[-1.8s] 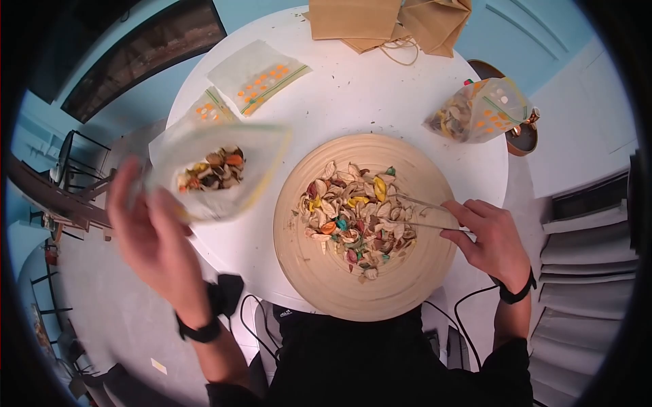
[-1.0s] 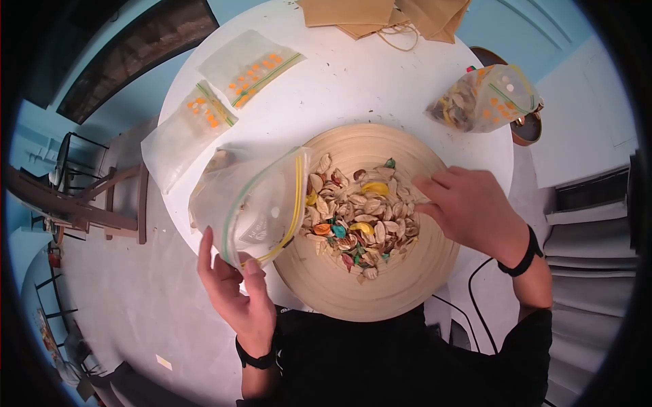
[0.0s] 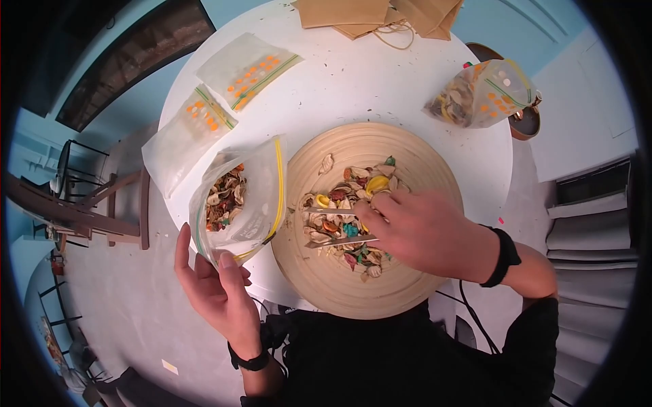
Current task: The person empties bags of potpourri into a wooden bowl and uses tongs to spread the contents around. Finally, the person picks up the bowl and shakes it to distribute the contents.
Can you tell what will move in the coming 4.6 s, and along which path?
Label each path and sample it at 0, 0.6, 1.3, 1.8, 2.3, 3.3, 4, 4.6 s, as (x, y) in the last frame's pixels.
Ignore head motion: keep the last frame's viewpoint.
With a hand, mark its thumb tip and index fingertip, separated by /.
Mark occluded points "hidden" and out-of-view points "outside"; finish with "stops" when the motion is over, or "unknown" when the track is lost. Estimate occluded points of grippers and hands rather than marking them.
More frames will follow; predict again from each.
clear zip bag with potpourri: (238, 199) (242, 197) (243, 200) (252, 202) stops
metal tongs: (348, 226) (428, 169) (393, 219) (405, 211) (429, 256) (422, 223) (409, 213) (413, 213)
loose pile of potpourri: (351, 216) (368, 217) (358, 223) (362, 225) (365, 223) (367, 216) stops
left hand: (219, 251)/(183, 227) (224, 246)/(189, 221) (235, 252)/(193, 226) (260, 257)/(217, 226) (246, 255)/(202, 225) stops
right hand: (381, 240)/(371, 209) (445, 182)/(454, 176) (412, 237)/(421, 215) (422, 226)/(434, 208) (446, 271)/(448, 234) (433, 246)/(444, 216) (424, 237)/(436, 209) (430, 232)/(439, 213)

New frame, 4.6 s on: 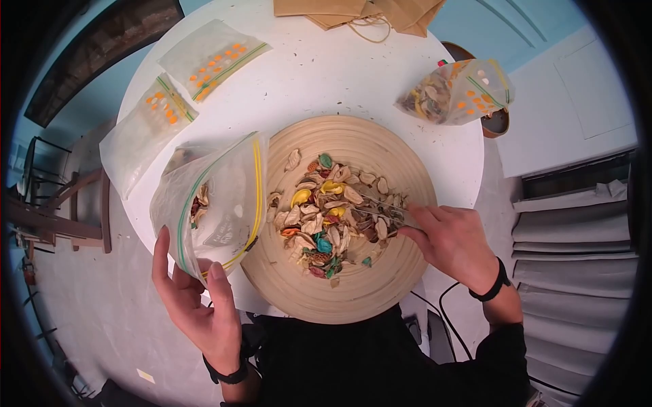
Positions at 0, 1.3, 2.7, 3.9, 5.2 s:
clear zip bag with potpourri: (211, 200) (213, 199) (221, 211) (220, 205) (209, 211)
metal tongs: (387, 213) (427, 238) (371, 277) (411, 238) (293, 218)
left hand: (209, 262)/(159, 231) (220, 256)/(167, 224) (225, 267)/(172, 234) (225, 265)/(173, 227) (232, 274)/(178, 231)
right hand: (405, 232)/(414, 212) (437, 264)/(447, 239) (390, 297)/(395, 262) (416, 258)/(428, 231) (333, 247)/(334, 200)

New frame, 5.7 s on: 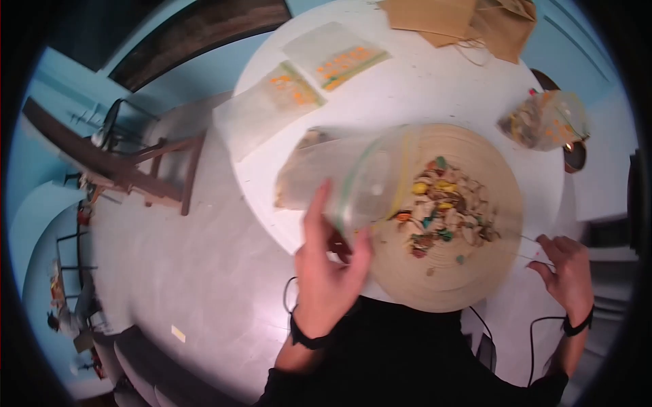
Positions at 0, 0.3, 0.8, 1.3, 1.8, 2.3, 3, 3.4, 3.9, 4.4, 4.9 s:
clear zip bag with potpourri: (346, 178) (360, 172) (360, 172) (358, 174) stops
metal tongs: (532, 249) (506, 217) (507, 198) (490, 180) (463, 206) (460, 212) (472, 210) (489, 200) (443, 191) (512, 220) (469, 223)
loose pile of potpourri: (445, 207) (445, 207) (445, 207) (439, 208) (435, 211) (432, 212) (435, 216) (439, 215) stops
left hand: (353, 232)/(317, 183) (349, 228)/(307, 185) (348, 228)/(306, 187) (350, 233)/(307, 189) (354, 231)/(309, 187) (353, 230)/(308, 187) (353, 232)/(310, 187) (358, 233)/(318, 186) (356, 232)/(313, 187) (351, 229)/(308, 186) (352, 236)/(307, 192)
right hand: (533, 267)/(542, 238) (512, 242)/(520, 217) (514, 219)/(522, 217) (499, 192)/(507, 192) (474, 226)/(475, 203) (473, 231)/(476, 208) (487, 228)/(488, 207) (504, 219)/(507, 199) (473, 214)/(477, 188) (519, 240)/(526, 237) (479, 245)/(488, 227)

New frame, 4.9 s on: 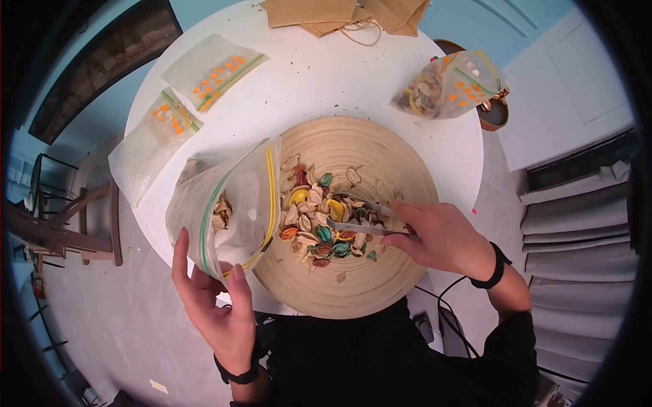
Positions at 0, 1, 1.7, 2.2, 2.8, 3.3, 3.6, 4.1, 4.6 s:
metal tongs: (370, 218) (389, 206) (406, 226) (396, 222) (367, 229) (388, 244) (411, 242) (429, 224) (361, 234)
left hand: (235, 269)/(182, 234) (235, 261)/(183, 227) (226, 261)/(175, 226) (215, 266)/(166, 234) (215, 266)/(163, 234) (216, 263)/(166, 230) (219, 261)/(167, 230) (222, 263)/(170, 230) (221, 267)/(173, 234)
right hand: (387, 240)/(395, 216) (405, 229)/(411, 201) (413, 251)/(413, 213) (418, 245)/(420, 211) (398, 253)/(386, 221) (414, 273)/(410, 238) (433, 267)/(429, 233) (444, 245)/(450, 231) (378, 256)/(386, 232)

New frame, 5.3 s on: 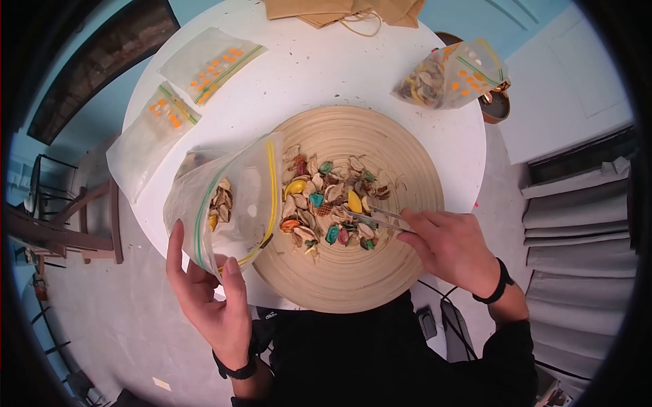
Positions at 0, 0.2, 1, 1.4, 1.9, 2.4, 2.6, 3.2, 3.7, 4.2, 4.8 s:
clear zip bag with potpourri: (226, 200) (223, 201) (209, 196) (202, 198) (204, 201) (207, 203) (203, 201) (207, 204) (212, 203) stops
metal tongs: (387, 219) (383, 208) (401, 238) (352, 229) (344, 224) (347, 214) (342, 206) (344, 176) (400, 176) (395, 218) (357, 187)
loose pile of potpourri: (332, 206) (332, 205) (328, 203) (327, 200) (327, 195) (328, 198) (321, 198) (338, 200) (344, 199) (346, 197) (340, 192)
left hand: (224, 259)/(175, 225) (225, 258)/(174, 225) (188, 251)/(147, 218) (183, 256)/(143, 224) (185, 254)/(143, 225) (188, 256)/(147, 227) (184, 253)/(144, 223) (189, 258)/(150, 227) (195, 258)/(156, 226) stops
right hand: (403, 239)/(407, 218) (404, 233)/(408, 207) (422, 259)/(420, 222) (388, 255)/(378, 219) (386, 249)/(366, 214) (380, 238)/(370, 199) (378, 231)/(374, 188) (369, 194)/(379, 176) (421, 195)/(423, 175) (423, 230)/(404, 202) (383, 205)/(369, 170)

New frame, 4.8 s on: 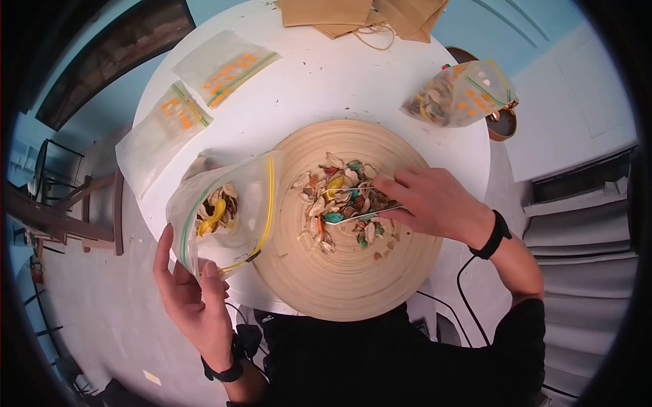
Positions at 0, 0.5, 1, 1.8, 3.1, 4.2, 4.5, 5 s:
clear zip bag with potpourri: (223, 211) (230, 210) (233, 206) (239, 199) stops
metal tongs: (362, 200) (364, 206) (357, 192) (414, 189) (399, 208) (383, 228) (389, 225) (278, 204)
loose pile of potpourri: (344, 203) (345, 203) (346, 203) (347, 203) (346, 205) (345, 209) (345, 209) (341, 172)
left hand: (203, 260)/(164, 229) (221, 261)/(178, 228) (252, 256)/(209, 212) (248, 250)/(204, 211) (244, 252)/(199, 214) (251, 259)/(200, 218) stops
right hand: (386, 219)/(375, 185) (387, 219)/(384, 197) (400, 208)/(398, 182) (426, 209)/(430, 199) (416, 229)/(420, 206) (401, 253)/(411, 232) (409, 250)/(418, 229) (323, 236)/(323, 206)

